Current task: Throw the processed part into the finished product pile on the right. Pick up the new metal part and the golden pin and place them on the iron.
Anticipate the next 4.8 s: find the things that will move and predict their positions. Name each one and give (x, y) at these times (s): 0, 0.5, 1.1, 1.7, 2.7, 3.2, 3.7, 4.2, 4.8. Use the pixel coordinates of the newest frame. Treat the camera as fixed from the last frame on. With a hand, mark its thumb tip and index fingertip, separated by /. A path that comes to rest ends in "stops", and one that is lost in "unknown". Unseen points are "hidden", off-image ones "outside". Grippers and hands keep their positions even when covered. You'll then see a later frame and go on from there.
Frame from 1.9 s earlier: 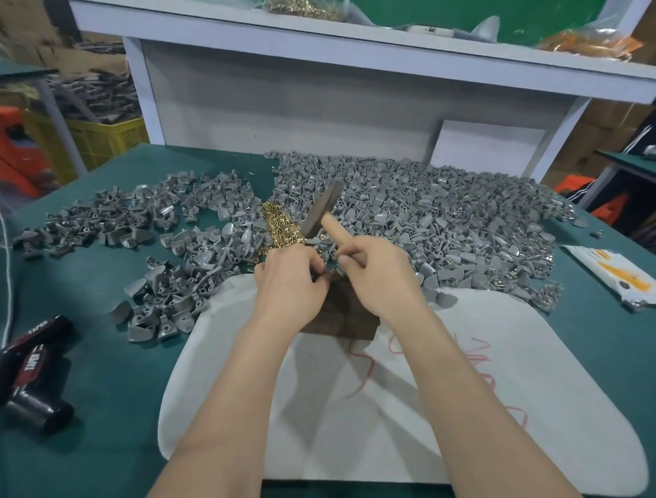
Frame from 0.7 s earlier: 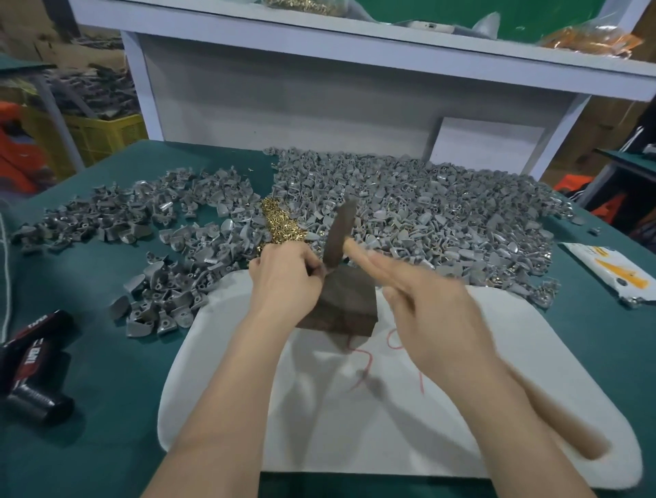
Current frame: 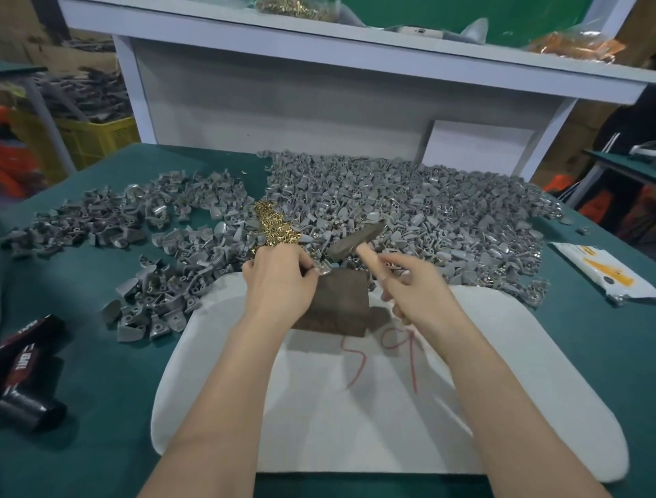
hammer with wooden handle: (375, 265) (347, 249) stops
small gray metal part: (322, 269) (321, 249) hidden hidden hidden hidden hidden hidden hidden
small gray metal part: hidden hidden hidden (200, 239) (241, 228) (238, 225) (243, 218) (243, 217) (339, 264)
left hand: (311, 263)/(316, 272) (315, 245)/(320, 241) (207, 239)/(201, 226) (205, 242)/(197, 227) (235, 227)/(232, 223) (233, 230)/(229, 221) (239, 220)/(236, 216) (237, 223)/(235, 217) (337, 258)/(337, 259)
right hand: (380, 271)/(372, 252) (324, 245)/(317, 242) (291, 247)/(293, 237) (274, 218)/(280, 197) (254, 229)/(241, 225) (262, 252)/(269, 246) (258, 243)/(262, 248) (267, 250)/(265, 250) (368, 234)/(364, 234)

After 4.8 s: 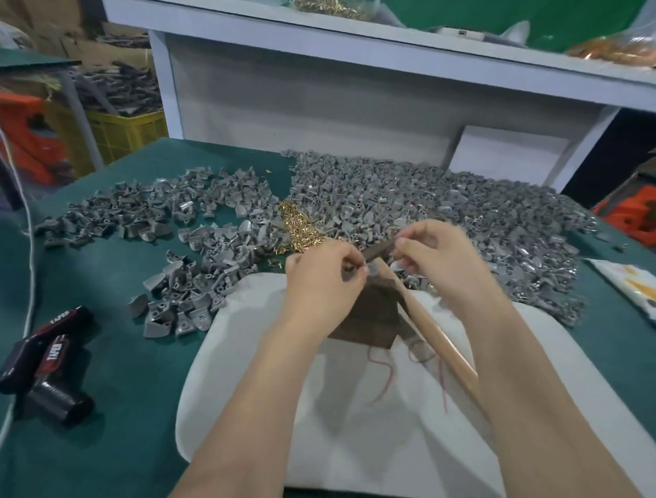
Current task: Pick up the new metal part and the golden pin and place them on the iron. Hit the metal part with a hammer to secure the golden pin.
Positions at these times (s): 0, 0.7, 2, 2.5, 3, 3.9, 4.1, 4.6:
hammer with wooden handle: (415, 310) (415, 310) (415, 310) (415, 310) (415, 310) (415, 310) (415, 310) (418, 253)
small gray metal part: (368, 270) (358, 277) (357, 277) (356, 275) (357, 277) (358, 276) (361, 279) (355, 275)
tiny golden pin: (395, 246) (360, 273) (360, 273) (358, 271) (359, 273) (359, 273) hidden hidden
left hand: (365, 264)/(367, 265) (356, 276)/(359, 278) (353, 276)/(356, 279) (351, 277)/(354, 276) (352, 278)/(356, 277) (354, 277)/(355, 279) (353, 276)/(356, 281) (347, 272)/(347, 278)
right hand: (399, 241)/(396, 240) (362, 273)/(360, 273) (363, 271)/(357, 266) (363, 269)/(360, 270) (363, 270)/(360, 272) (363, 272)/(356, 271) (407, 268)/(404, 265) (425, 260)/(427, 271)

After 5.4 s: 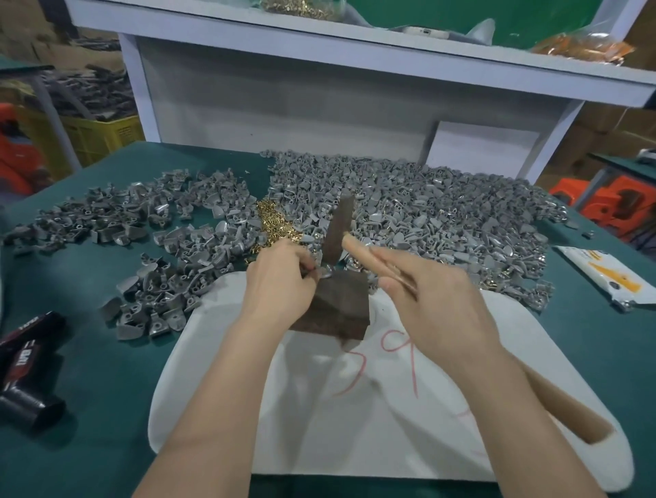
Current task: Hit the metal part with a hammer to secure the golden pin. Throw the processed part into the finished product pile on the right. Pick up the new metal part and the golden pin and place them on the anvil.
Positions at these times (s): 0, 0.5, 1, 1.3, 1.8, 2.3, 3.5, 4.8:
hammer with wooden handle: (371, 261) (366, 244) (369, 265) (389, 249) (463, 342) stops
small gray metal part: (324, 271) (324, 268) (323, 271) (326, 268) (327, 252) hidden hidden hidden
small gray metal part: hidden hidden hidden hidden hidden hidden (226, 216) (337, 273)
left hand: (317, 267)/(317, 271) (317, 266)/(315, 268) (315, 267)/(316, 270) (317, 263)/(317, 269) (322, 250)/(326, 248) (195, 226)/(192, 213) (224, 225)/(218, 213) (330, 265)/(330, 266)
right hand: (382, 272)/(368, 237) (386, 268)/(376, 232) (383, 277)/(369, 243) (393, 263)/(390, 242) (328, 255)/(324, 250) (242, 242)/(239, 232) (238, 242)/(246, 249) (351, 256)/(350, 252)

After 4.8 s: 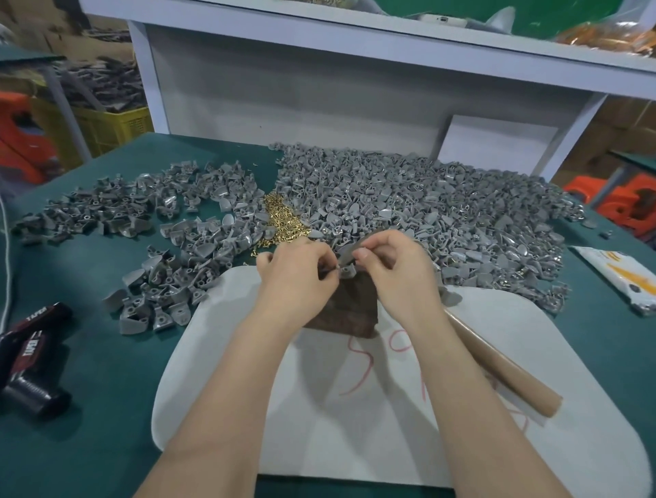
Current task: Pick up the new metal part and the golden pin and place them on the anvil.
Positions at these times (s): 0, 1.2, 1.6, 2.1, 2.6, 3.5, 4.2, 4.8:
tiny golden pin: (354, 255) (341, 263) (356, 253) (341, 265) (340, 264) (341, 263) (350, 258) (341, 264)
right hand: (359, 253)/(359, 249) (341, 260)/(345, 266) (359, 256)/(349, 256) (346, 262)/(344, 267) (346, 263)/(344, 264) (344, 260)/(340, 264) (356, 255)/(343, 257) (345, 264)/(341, 262)

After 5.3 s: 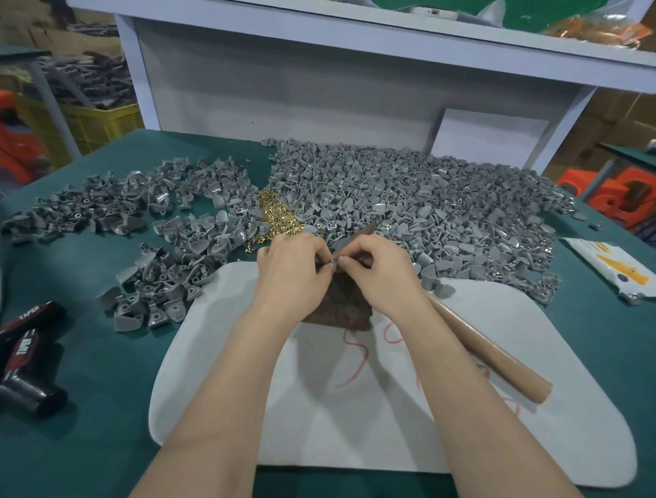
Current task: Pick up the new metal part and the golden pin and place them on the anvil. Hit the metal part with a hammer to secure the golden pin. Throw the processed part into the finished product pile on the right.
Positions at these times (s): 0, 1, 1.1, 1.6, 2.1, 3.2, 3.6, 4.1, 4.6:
hammer with wooden handle: (463, 331) (463, 331) (463, 331) (382, 265) (399, 234) (372, 249) (376, 239) (400, 230) (466, 344)
left hand: (332, 257)/(331, 260) (329, 257)/(331, 259) (330, 257)/(331, 259) (331, 257)/(331, 262) (332, 255)/(330, 261) (323, 251)/(322, 258) (324, 252)/(321, 257) (322, 249)/(319, 263) (323, 238)/(328, 243)
right hand: (339, 259)/(335, 261) (341, 255)/(336, 261) (340, 255)/(338, 261) (386, 272)/(396, 282) (409, 249)/(402, 229) (388, 270)/(364, 232) (394, 253)/(374, 213) (399, 245)/(396, 217) (357, 240)/(360, 227)

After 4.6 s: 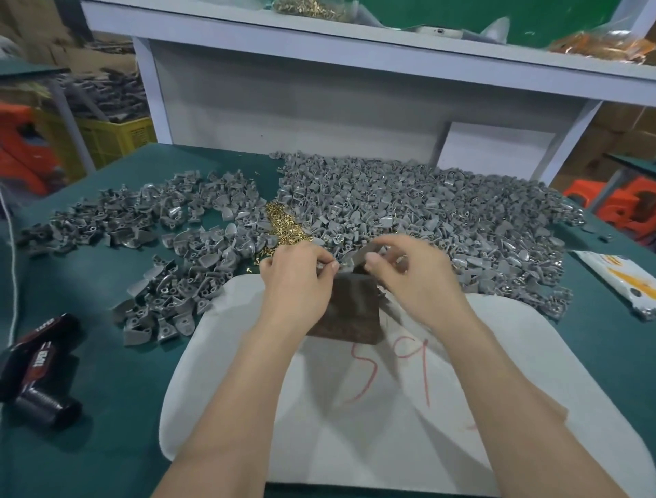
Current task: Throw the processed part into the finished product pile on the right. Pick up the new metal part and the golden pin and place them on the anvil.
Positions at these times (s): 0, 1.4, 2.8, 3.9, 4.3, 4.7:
small gray metal part: hidden (289, 218) (290, 217) (348, 282) stops
tiny golden pin: hidden hidden (313, 215) (350, 276) (349, 275) (354, 271)
left hand: (332, 251)/(336, 257) (287, 224)/(293, 203) (286, 215)/(284, 211) (341, 273)/(345, 275) stops
right hand: (366, 254)/(368, 241) (288, 214)/(283, 214) (314, 214)/(313, 224) (354, 272)/(351, 276) (349, 271)/(350, 278) (354, 272)/(347, 274)

